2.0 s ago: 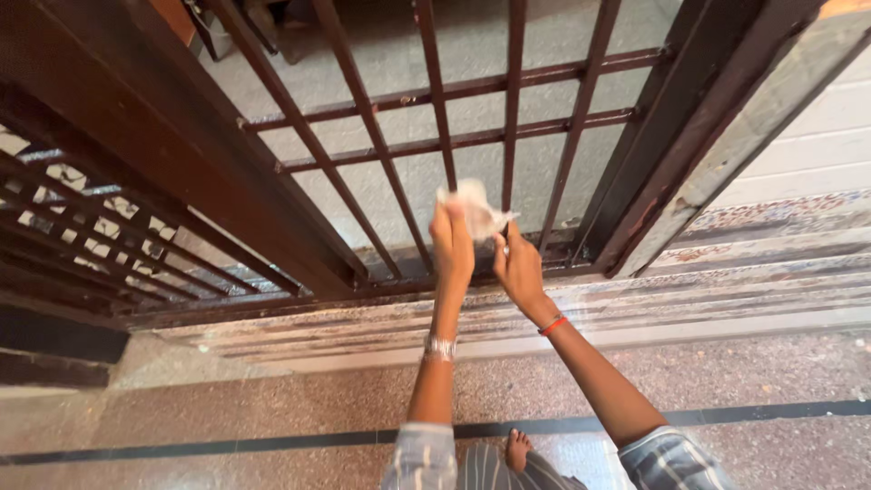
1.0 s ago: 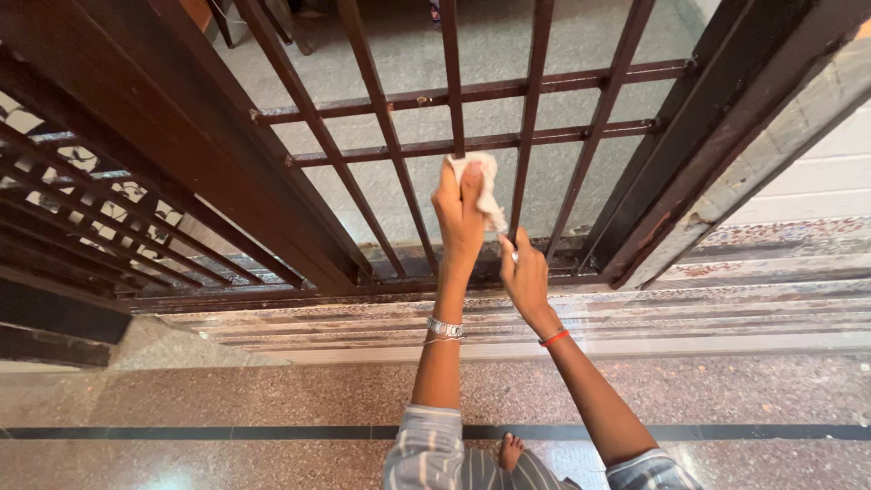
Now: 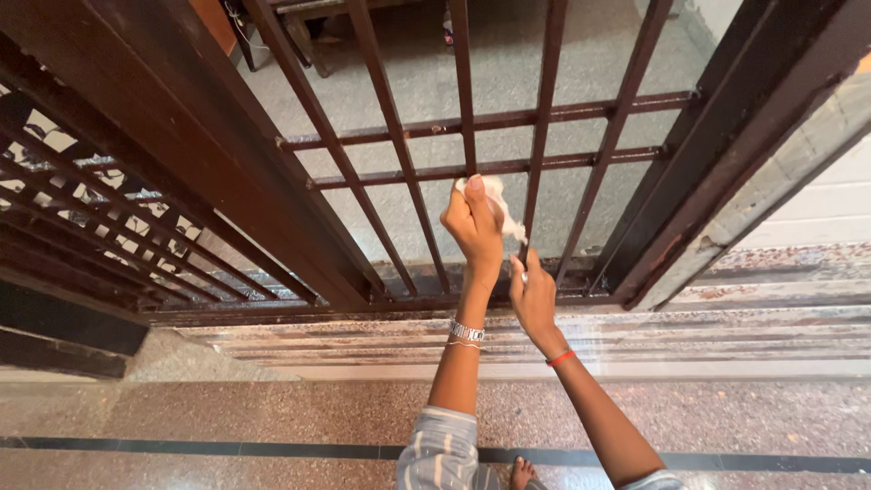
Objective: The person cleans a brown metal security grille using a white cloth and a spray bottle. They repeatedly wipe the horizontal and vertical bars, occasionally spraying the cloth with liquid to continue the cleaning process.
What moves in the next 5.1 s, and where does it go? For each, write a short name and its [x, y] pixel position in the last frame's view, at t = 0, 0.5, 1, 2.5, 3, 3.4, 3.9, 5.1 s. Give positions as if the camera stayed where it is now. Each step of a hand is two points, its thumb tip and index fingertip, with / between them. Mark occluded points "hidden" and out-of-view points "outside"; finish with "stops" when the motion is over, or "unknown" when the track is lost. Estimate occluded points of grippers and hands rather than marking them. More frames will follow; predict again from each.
white cloth: [495, 201] [495, 207] [493, 235] [486, 268] [494, 222] [488, 269] [490, 289] [480, 282]
left hand: [474, 183]/[489, 194] [475, 185]/[475, 181] [473, 216]/[481, 218] [476, 271]/[463, 250] [477, 210]/[472, 208] [467, 263]/[480, 260] [479, 282]/[471, 271] [479, 282]/[470, 270]

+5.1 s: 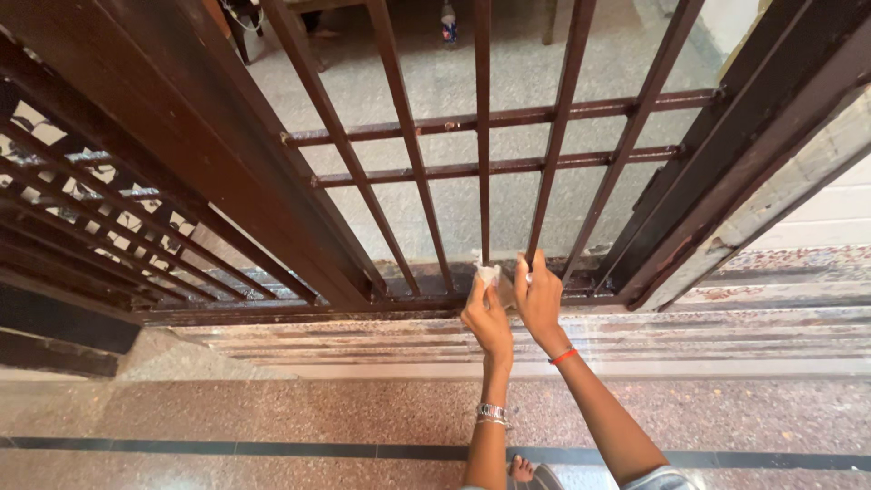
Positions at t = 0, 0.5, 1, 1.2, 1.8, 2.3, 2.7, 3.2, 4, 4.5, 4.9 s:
white cloth: [491, 279] [508, 220] [506, 224] [506, 200] [510, 208] [510, 268] [514, 211] [512, 247] [512, 223] [516, 266] [514, 232]
left hand: [491, 279]/[482, 267] [497, 215]/[488, 210] [501, 224]/[484, 212] [497, 188]/[489, 184] [495, 201]/[494, 197] [497, 254]/[493, 251] [493, 193]/[489, 187] [495, 233]/[485, 223] [491, 208]/[484, 198] [497, 248]/[493, 251] [499, 228]/[494, 225]
right hand: [521, 261]/[524, 257] [523, 261]/[527, 257] [524, 262]/[531, 256] [520, 265]/[531, 256] [524, 268]/[535, 253] [527, 262]/[533, 257] [527, 262]/[535, 250] [525, 272]/[535, 248] [525, 264]/[541, 244] [521, 270]/[533, 253] [522, 268]/[540, 248]

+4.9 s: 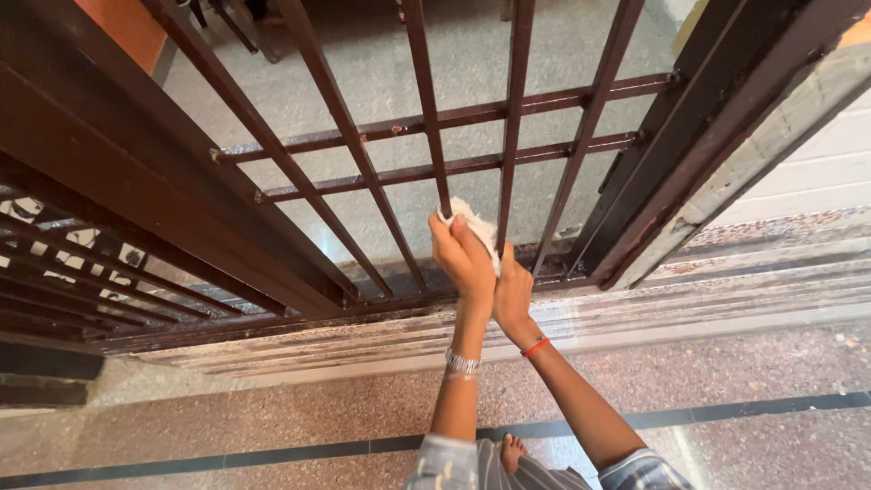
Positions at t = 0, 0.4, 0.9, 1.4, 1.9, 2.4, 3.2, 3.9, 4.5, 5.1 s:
white cloth: [475, 229] [469, 282] [466, 215] [465, 266] [475, 271] [462, 214] [473, 196] [470, 207] [463, 280] [473, 247]
left hand: [459, 227]/[455, 223] [462, 276]/[461, 273] [447, 206]/[450, 199] [450, 250]/[444, 239] [458, 253]/[457, 247] [452, 222]/[430, 194] [450, 198]/[442, 186] [458, 217]/[445, 209] [460, 273]/[451, 265] [460, 250]/[451, 240]
right hand: [489, 262]/[505, 241] [490, 256]/[496, 249] [494, 261]/[499, 245] [493, 256]/[496, 249] [495, 254]/[501, 250] [490, 259]/[496, 248] [491, 257]/[497, 248] [489, 257]/[496, 255] stops

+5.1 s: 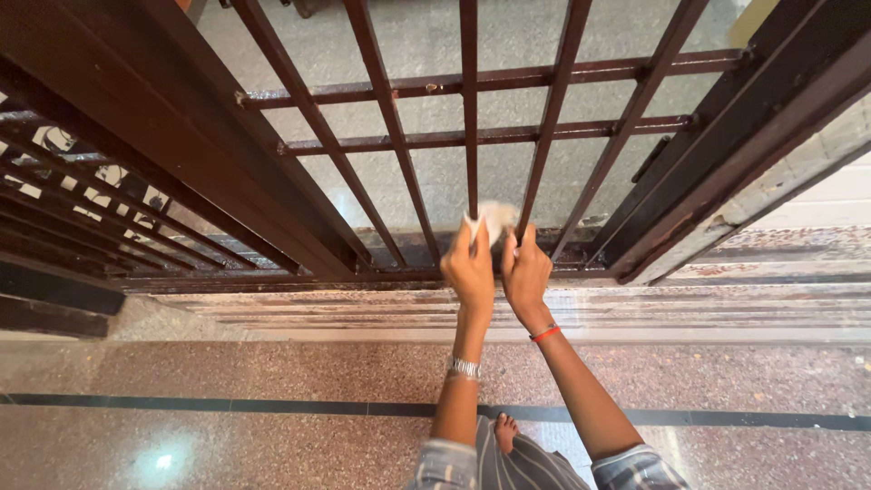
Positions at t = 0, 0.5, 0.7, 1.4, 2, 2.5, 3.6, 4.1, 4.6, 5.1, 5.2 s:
white cloth: [494, 220] [502, 167] [498, 204] [491, 168] [493, 199] [494, 227] [487, 234] [491, 242] [486, 245] [477, 257] [482, 248]
left hand: [480, 222]/[472, 211] [482, 172]/[462, 156] [482, 202]/[466, 189] [472, 166]/[461, 155] [477, 201]/[459, 184] [483, 222]/[476, 226] [481, 227]/[472, 225] [483, 236]/[470, 234] [483, 241]/[473, 236] [481, 267]/[466, 246] [477, 252]/[465, 232]

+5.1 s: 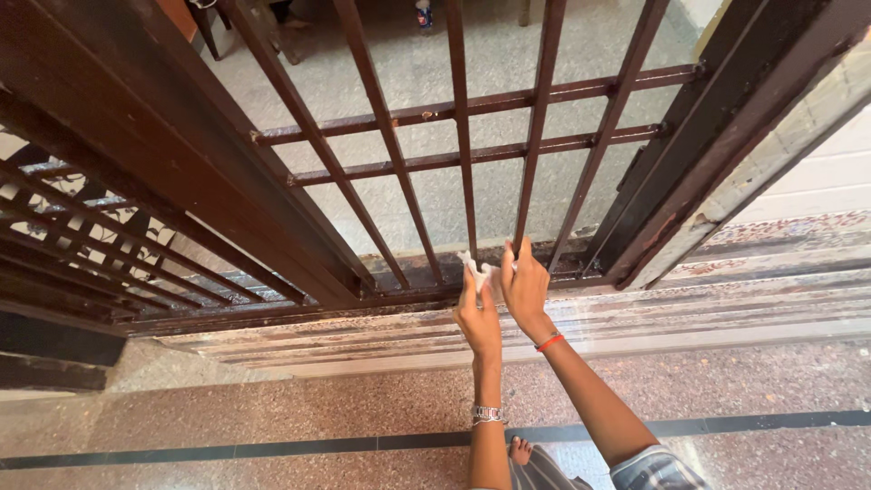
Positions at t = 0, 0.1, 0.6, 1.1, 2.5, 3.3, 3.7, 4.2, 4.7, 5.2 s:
white cloth: [479, 274] [483, 264] [490, 179] [488, 184] [488, 270] [482, 185] [484, 237] [478, 272] [485, 168] [490, 181]
left hand: [483, 283]/[467, 264] [478, 268]/[466, 250] [478, 173]/[449, 161] [478, 191]/[449, 179] [475, 276]/[468, 261] [480, 176]/[460, 171] [485, 236]/[474, 232] [481, 282]/[483, 279] [483, 177]/[465, 173] [486, 173]/[480, 172]

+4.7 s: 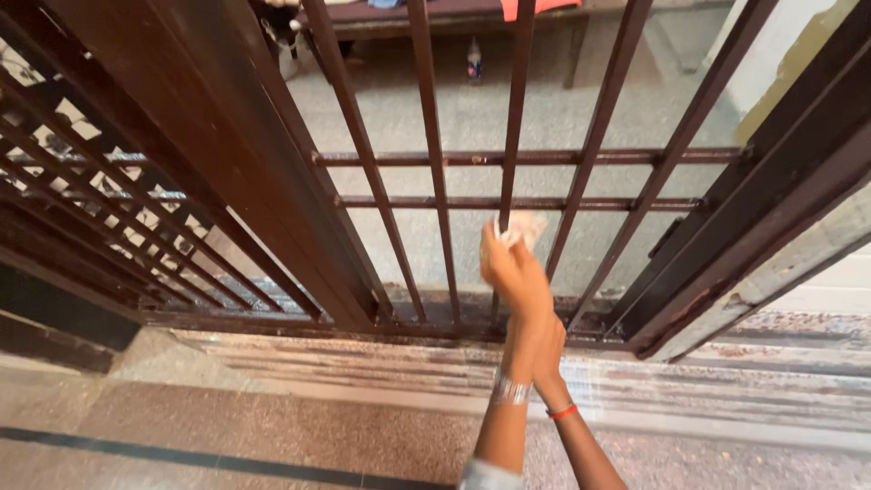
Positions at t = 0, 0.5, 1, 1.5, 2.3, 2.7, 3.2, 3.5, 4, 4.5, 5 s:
white cloth: [519, 230] [522, 244] [512, 309] [495, 335] [511, 249] [508, 265] [505, 326] [504, 316] [515, 240] [510, 304] [507, 321]
left hand: [515, 238]/[498, 231] [519, 236]/[513, 233] [510, 302]/[510, 310] [503, 348]/[505, 341] [501, 243]/[498, 236] [500, 269]/[503, 263] [494, 329]/[492, 315] [505, 331]/[506, 323] [511, 224]/[482, 212] [505, 294]/[496, 288] [504, 315]/[494, 308]

